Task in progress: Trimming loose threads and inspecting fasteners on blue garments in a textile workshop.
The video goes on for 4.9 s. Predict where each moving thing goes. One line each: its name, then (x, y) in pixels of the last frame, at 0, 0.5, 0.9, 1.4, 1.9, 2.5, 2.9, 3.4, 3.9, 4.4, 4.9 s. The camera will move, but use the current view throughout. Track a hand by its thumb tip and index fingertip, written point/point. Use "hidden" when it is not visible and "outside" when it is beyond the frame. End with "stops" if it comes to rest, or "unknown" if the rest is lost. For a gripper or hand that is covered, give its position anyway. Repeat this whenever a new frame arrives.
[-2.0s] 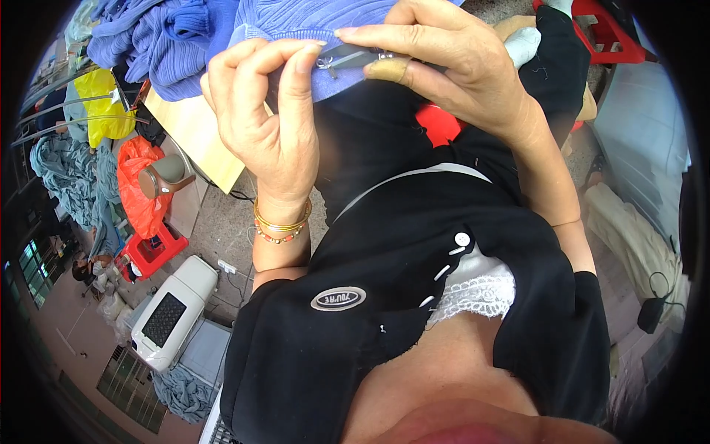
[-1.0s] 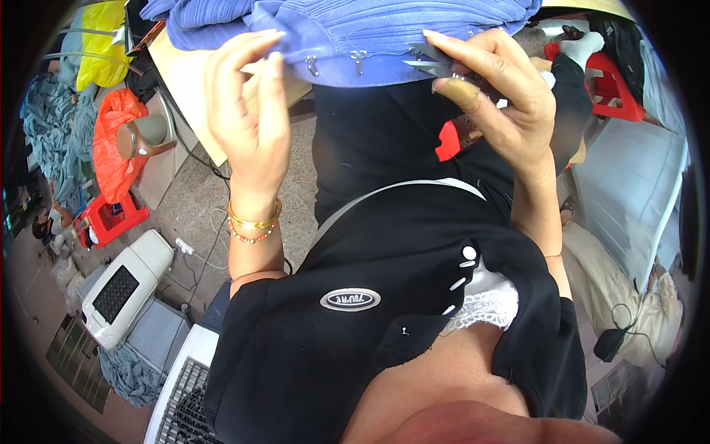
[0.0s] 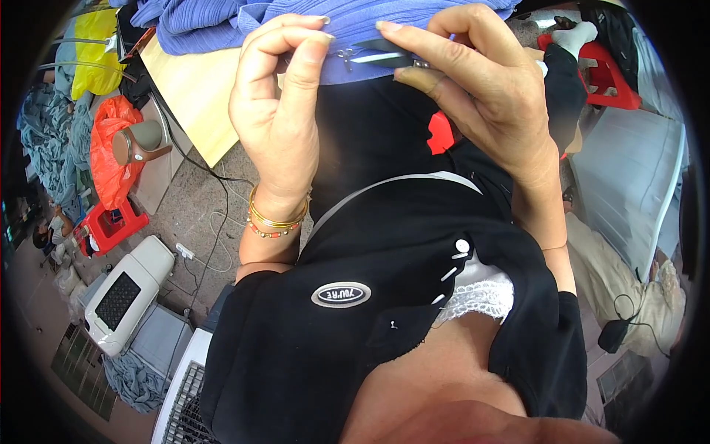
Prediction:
blue ribbed garment with metal hooks: (361, 20) (352, 21) (372, 24) (374, 16) (371, 18) (397, 8) (375, 16) (371, 16) (379, 8) (374, 8) (354, 6)
dark metal thread snips: (402, 58) (384, 53) (474, 33) (459, 63) (438, 51) (441, 46) (503, 45) (483, 49) (475, 55) (471, 54) (414, 40)
left hand: (318, 43)/(318, 36) (319, 46)/(319, 41) (365, 66)/(350, 36) (338, 44)/(334, 39) (324, 36)/(327, 31) (353, 34)/(346, 27) (284, 54)/(276, 42) (255, 49)/(254, 42) (314, 41)/(307, 26) (310, 32)/(312, 21) (307, 33)/(309, 27)
right hand: (412, 76)/(391, 20) (407, 76)/(386, 25) (451, 54)/outside (448, 86)/(452, 24) (437, 75)/(441, 19) (432, 49)/(437, 10) (475, 53)/(482, 12) (460, 62)/(464, 20) (452, 71)/(455, 27) (453, 74)/(453, 27) (423, 62)/(407, 2)

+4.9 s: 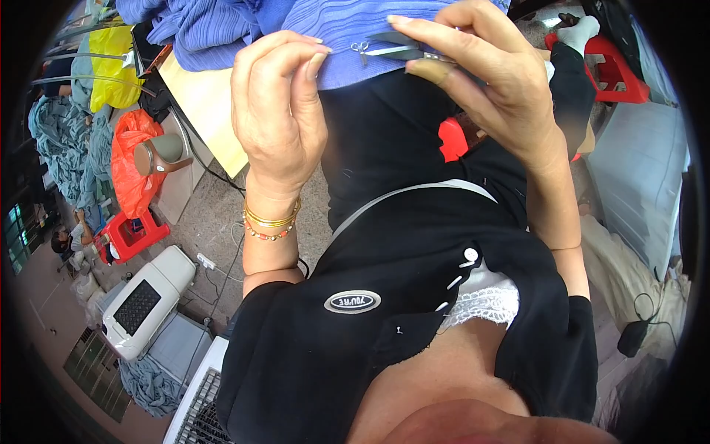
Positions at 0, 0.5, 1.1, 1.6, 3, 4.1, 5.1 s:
blue ribbed garment with metal hooks: (355, 22) (348, 20) (347, 28) (322, 22) (389, 16) (392, 2) outside
dark metal thread snips: (413, 50) (387, 47) (415, 40) (349, 50) hidden (471, 43) (436, 33)
left hand: (314, 50)/(315, 45) (318, 53)/(315, 48) (289, 60)/(295, 53) (305, 53)/(303, 48) (354, 54)/(323, 23) (370, 27)/(362, 25) (397, 11)/(388, 3)
right hand: (424, 71)/(402, 15) (406, 62)/(388, 21) (419, 68)/(401, 12) (379, 63)/(376, 39) (483, 3)/outside (456, 51)/(456, 11) (444, 43)/(438, 12)

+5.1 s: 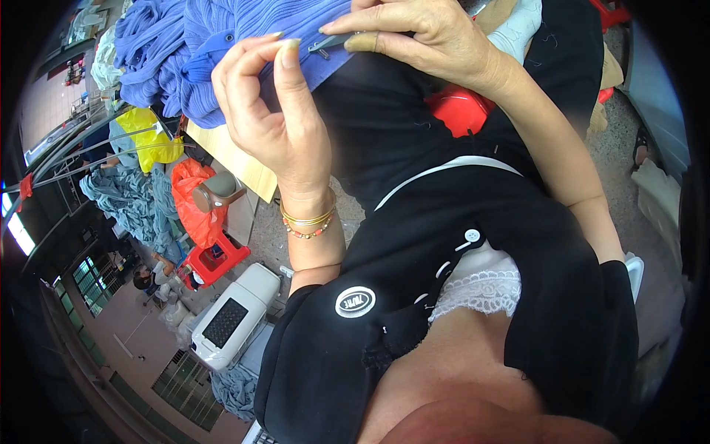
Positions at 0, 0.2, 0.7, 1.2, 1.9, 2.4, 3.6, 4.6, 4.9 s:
blue ribbed garment with metal hooks: (297, 22) (300, 29) (286, 54) (292, 42) (281, 43) (259, 56) (286, 22) (278, 25) (281, 18)
dark metal thread snips: (344, 40) (405, 9) (380, 25) (382, 27) (336, 31) (281, 72) (356, 31) (335, 38) (333, 36)
left hand: (294, 47)/(284, 46) (273, 84)/(253, 74) (254, 123)/(250, 124) (272, 87)/(246, 75) (266, 77)/(265, 71) (259, 78)/(260, 67) (269, 48)/(281, 44) (282, 39)/(281, 31) (286, 41)/(286, 36)
right hand: (358, 44)/(334, 21) (382, 25)/outside (398, 53)/(375, 19) (377, 52)/(347, 21) (353, 52)/(304, 27) (293, 72)/(260, 61) (356, 38)/(333, 17) (339, 44)/(320, 23) (336, 47)/(316, 27)

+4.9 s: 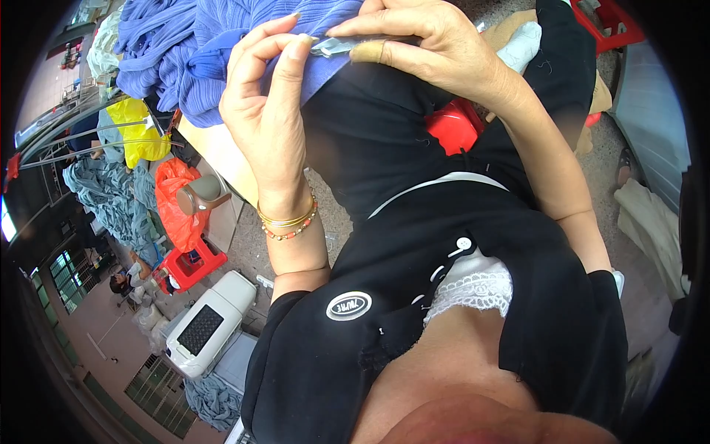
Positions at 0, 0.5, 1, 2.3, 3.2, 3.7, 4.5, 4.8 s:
blue ribbed garment with metal hooks: (305, 20) (304, 19) (312, 27) (331, 61) (353, 50) (323, 54) (343, 49) (350, 49)
dark metal thread snips: (355, 46) (350, 44) (430, 18) (484, 115) (434, 61) (372, 68) (428, 47) (440, 59)
left hand: (306, 44)/(306, 39) (295, 39)/(300, 34) (293, 74)/(260, 61) (257, 125)/(248, 117) (335, 86)/(324, 62) (300, 75)/(298, 66) (348, 87)/(341, 57) (340, 79)/(337, 73)
right hand: (356, 57)/(339, 34) (353, 55)/(335, 32) (398, 35)/outside (453, 88)/(451, 74) (425, 75)/(410, 46) (374, 75)/(349, 37) (422, 62)/(404, 23) (425, 73)/(408, 33)

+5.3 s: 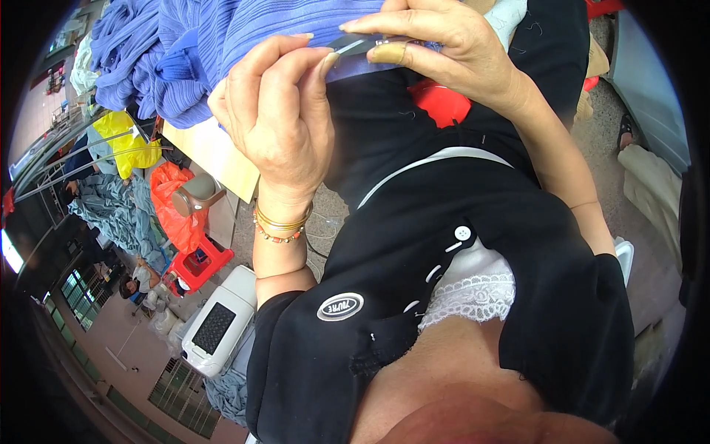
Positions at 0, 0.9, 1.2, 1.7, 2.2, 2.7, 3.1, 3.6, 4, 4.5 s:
blue ribbed garment with metal hooks: (300, 22) (349, 11) (348, 12) (332, 15) (323, 20) (330, 20) (329, 26) (297, 28) (291, 28) (305, 15)
dark metal thread snips: (372, 43) (454, 26) (439, 43) (410, 44) (395, 43) (438, 29) (466, 25) (437, 33) (411, 34) (392, 19)
left hand: (327, 58)/(319, 52) (366, 44)/(353, 33) (352, 48)/(342, 46) (333, 59)/(323, 58) (328, 64)/(312, 53) (338, 62)/(336, 59) (430, 154)/(410, 140) (192, 108)/(199, 83) (213, 113)/(189, 88) (282, 52)/(273, 26)
right hand: (378, 53)/(354, 21) (442, 35)/(429, 6) (428, 53)/(416, 22) (407, 55)/(386, 28) (395, 47)/(375, 29) (417, 40)/(402, 22) (466, 44)/(452, 23) (423, 46)/(405, 18) (405, 53)/(380, 23) (390, 41)/(360, 8)

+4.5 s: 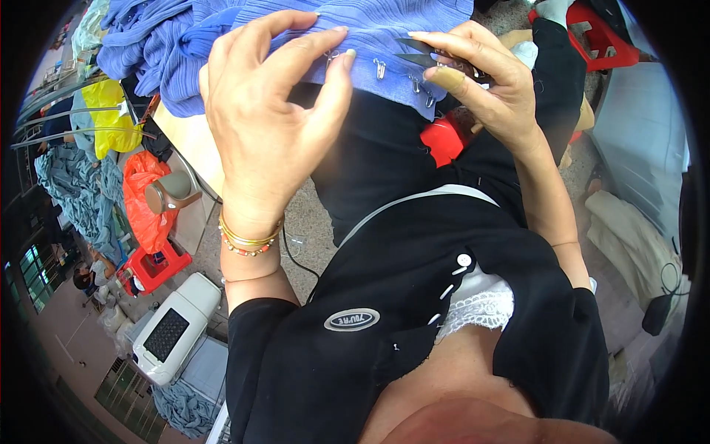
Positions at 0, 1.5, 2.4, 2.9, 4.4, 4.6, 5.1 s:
blue ribbed garment with metal hooks: (361, 31) (336, 25) (376, 31) (361, 15) (377, 37) (383, 37) (390, 37)
dark metal thread snips: (442, 61) (374, 43) (475, 42) (418, 55) (445, 74) (447, 80) (455, 81)
left hand: (334, 61)/(337, 31) (291, 32)/(297, 25) (338, 67)/(350, 44) (341, 46)/(340, 35) (378, 87)/(383, 61) (376, 77)/(379, 57) (375, 75)/(378, 55)
right hand: (433, 80)/(416, 41) (375, 58)/(357, 27) (460, 63)/(451, 23) (421, 78)/(412, 42) (441, 88)/(435, 58) (435, 86)/(432, 55) (446, 99)/(451, 67)

